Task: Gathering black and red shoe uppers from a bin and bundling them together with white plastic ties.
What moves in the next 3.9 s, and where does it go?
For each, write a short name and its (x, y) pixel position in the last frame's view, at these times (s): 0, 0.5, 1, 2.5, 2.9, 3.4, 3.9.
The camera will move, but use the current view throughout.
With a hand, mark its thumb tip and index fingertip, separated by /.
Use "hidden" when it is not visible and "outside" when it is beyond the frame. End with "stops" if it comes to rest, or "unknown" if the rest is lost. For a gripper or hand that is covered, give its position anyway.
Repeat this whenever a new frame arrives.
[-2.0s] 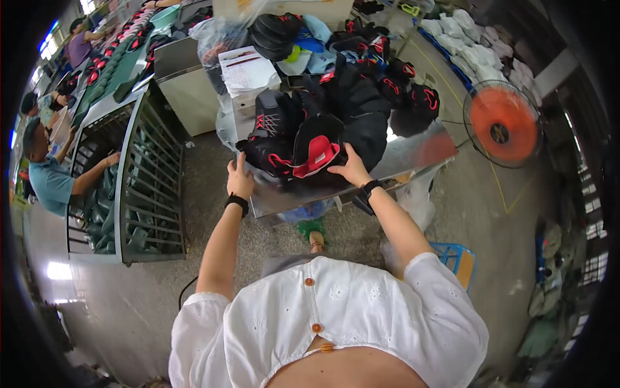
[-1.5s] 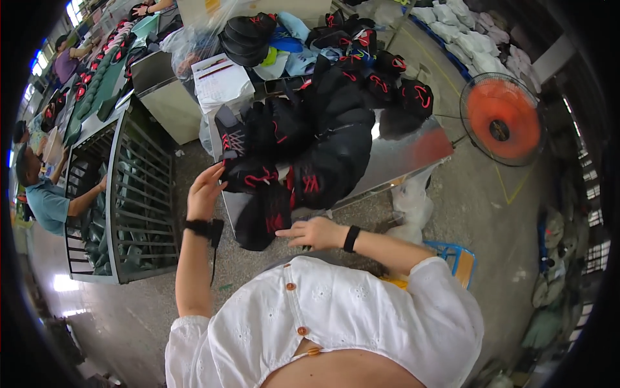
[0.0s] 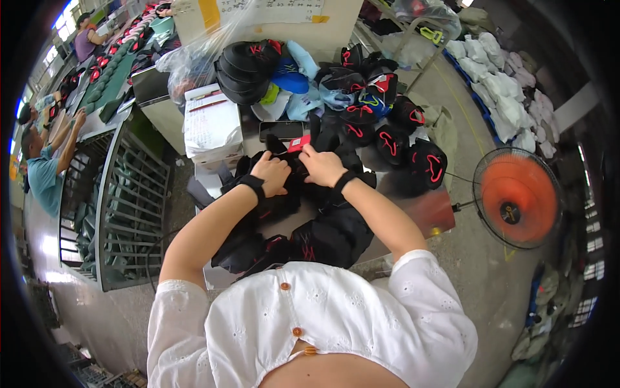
stack of black and red shoe uppers: (247, 209) (249, 182) (252, 197) (236, 199) stops
stack of black and red shoe uppers: (344, 209) (336, 205) (336, 209) (332, 191) stops
white plastic tie: (295, 225) (298, 194) (301, 167) (310, 160) (349, 162) (363, 154) (272, 135)
left hand: (283, 193)/(281, 173) (282, 169)/(295, 154) (295, 169)/(289, 166) (304, 154)/(304, 154) (347, 173)/(341, 171) (339, 173)/(331, 159) unknown
right hand: (310, 177)/(307, 157) (337, 174)/(340, 163) (332, 168)/(331, 146) (312, 156)/(311, 160) (350, 154)/(350, 165) (404, 160)/(399, 157) (294, 222)/(286, 213)

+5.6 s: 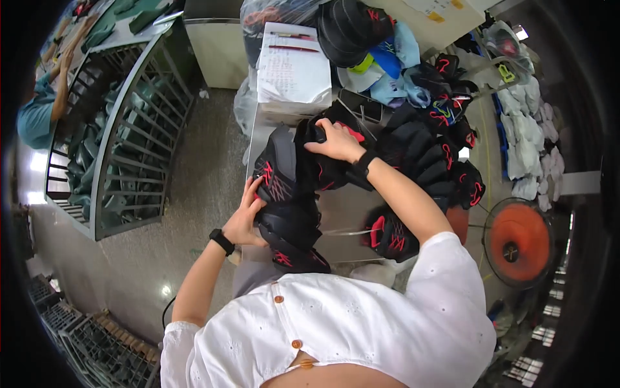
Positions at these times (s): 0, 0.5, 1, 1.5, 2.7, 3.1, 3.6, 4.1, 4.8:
stack of black and red shoe uppers: (295, 184) (277, 213) (236, 170) (205, 5) outside outside stops
stack of black and red shoe uppers: (417, 175) (417, 175) (417, 175) (417, 175) (417, 175) (417, 175) (417, 175) (417, 175) (411, 202)
white plastic tie: (344, 233) (344, 233) (344, 233) (344, 233) (344, 233) (344, 233) (344, 233) (358, 135) (359, 246)
small black thread snips: (320, 134) hidden hidden hidden hidden hidden (288, 66) hidden hidden
left hand: (269, 242)/(267, 206) (241, 271)/(240, 239) (190, 236)/(185, 207) (162, 75)/(157, 49) outside outside outside (344, 132)/(353, 130) (377, 212)/(373, 212)
right hand: (309, 148)/(322, 125) (293, 200)/(314, 184) (244, 182)/(261, 175) outside outside outside (289, 56)/(291, 55) (320, 224)/(330, 229) (348, 249)/(345, 252)

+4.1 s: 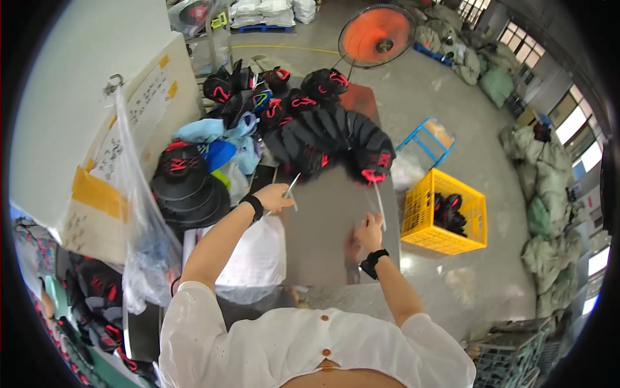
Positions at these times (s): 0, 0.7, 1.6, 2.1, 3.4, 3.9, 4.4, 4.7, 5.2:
stack of black and red shoe uppers: (331, 136) (342, 141) (386, 354) (442, 368) hidden hidden hidden hidden hidden
white plastic tie: (292, 189) (376, 186) (378, 318) hidden hidden hidden hidden hidden hidden
left hand: (292, 203)/(286, 194) (356, 174)/(355, 176) (431, 353)/(428, 351) (465, 346)/(466, 349) unknown
right hand: (363, 220)/(366, 212) (379, 195)/(381, 198) (394, 316)/(399, 312) (446, 377)/(443, 375) unknown

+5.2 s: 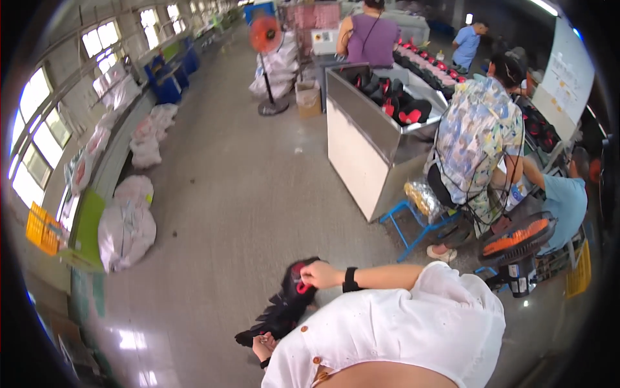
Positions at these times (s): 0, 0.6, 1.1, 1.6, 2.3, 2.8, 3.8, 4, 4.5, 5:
stack of black and red shoe uppers: (283, 308) (290, 156) (365, 51) (403, 93) (391, 83) stops
white plastic tie: (300, 281) (320, 128) (393, 64) (395, 105) (343, 67) (323, 120) (318, 251) (344, 285) (378, 372) (475, 377)
small black thread snips: hidden hidden hidden hidden hidden hidden (296, 274) (322, 312) (379, 386) hidden
left hand: (260, 337)/(263, 339) (243, 166)/(243, 171) (332, 61)/(337, 61) (380, 83)/(381, 85) (352, 75)/(351, 77) (296, 135)/(297, 139) (332, 237)/(331, 241) (358, 265)/(357, 265) (383, 359)/(397, 374) (489, 359)/(480, 361)
right hand: (301, 280)/(305, 280) (325, 118)/(326, 123) (386, 65)/(386, 69) (385, 104)/(387, 105) (364, 77)/(366, 72) (340, 89)/(342, 90) (297, 267)/(294, 270) (322, 303)/(319, 305) (385, 379)/(380, 378) outside

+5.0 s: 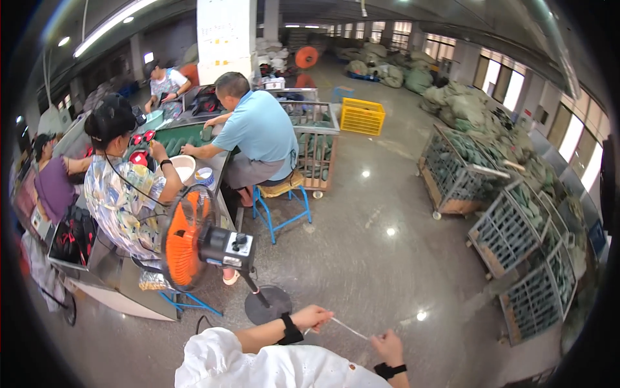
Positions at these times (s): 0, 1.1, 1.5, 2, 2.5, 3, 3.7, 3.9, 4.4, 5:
white plastic tie: (349, 328) (399, 162) (391, 142) (389, 131) (380, 110) (369, 105) (354, 98) (355, 96) (352, 97) (351, 104)
small black thread snips: hidden (404, 173) (394, 147) (392, 129) (382, 110) (372, 104) (356, 99) (355, 100) hidden hidden
left hand: (330, 314)/(325, 323) (396, 171)/(398, 176) (391, 146)/(392, 150) (389, 129)/(389, 132) (379, 109)/(380, 110) (369, 103)/(370, 105) (354, 97)/(354, 98) (353, 93)/(354, 92) (348, 98)/(349, 98) (347, 103)/(348, 103)
right hand: (374, 337)/(383, 338) (402, 172)/(399, 170) (392, 148)/(392, 147) (390, 129)/(391, 129) (381, 110)/(381, 111) (371, 103)/(371, 105) (356, 99)/(356, 100) (354, 100)/(354, 100) (358, 117)/(358, 117) (364, 111)/(363, 111)

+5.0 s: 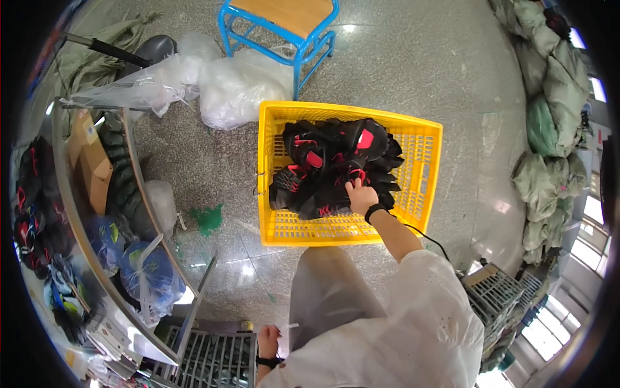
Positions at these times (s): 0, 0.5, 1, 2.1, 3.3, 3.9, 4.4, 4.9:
tied bundle of black and red shoe uppers: (334, 167) (264, 367) hidden (80, 291) (95, 306) (101, 298) (101, 316) (101, 321)
white plastic tie: (289, 326) hidden hidden hidden (157, 340) (143, 350) (132, 357) (141, 369)
left hand: (274, 327)/(276, 333) (250, 323)/(238, 321) (171, 327)/(157, 315) (147, 357)/(137, 360) (176, 340)/(156, 339) (164, 331)/(146, 329) (140, 361)/(133, 360) (144, 352)/(140, 368)
right hand: (354, 198)/(352, 185) (263, 318)/(231, 267) unknown

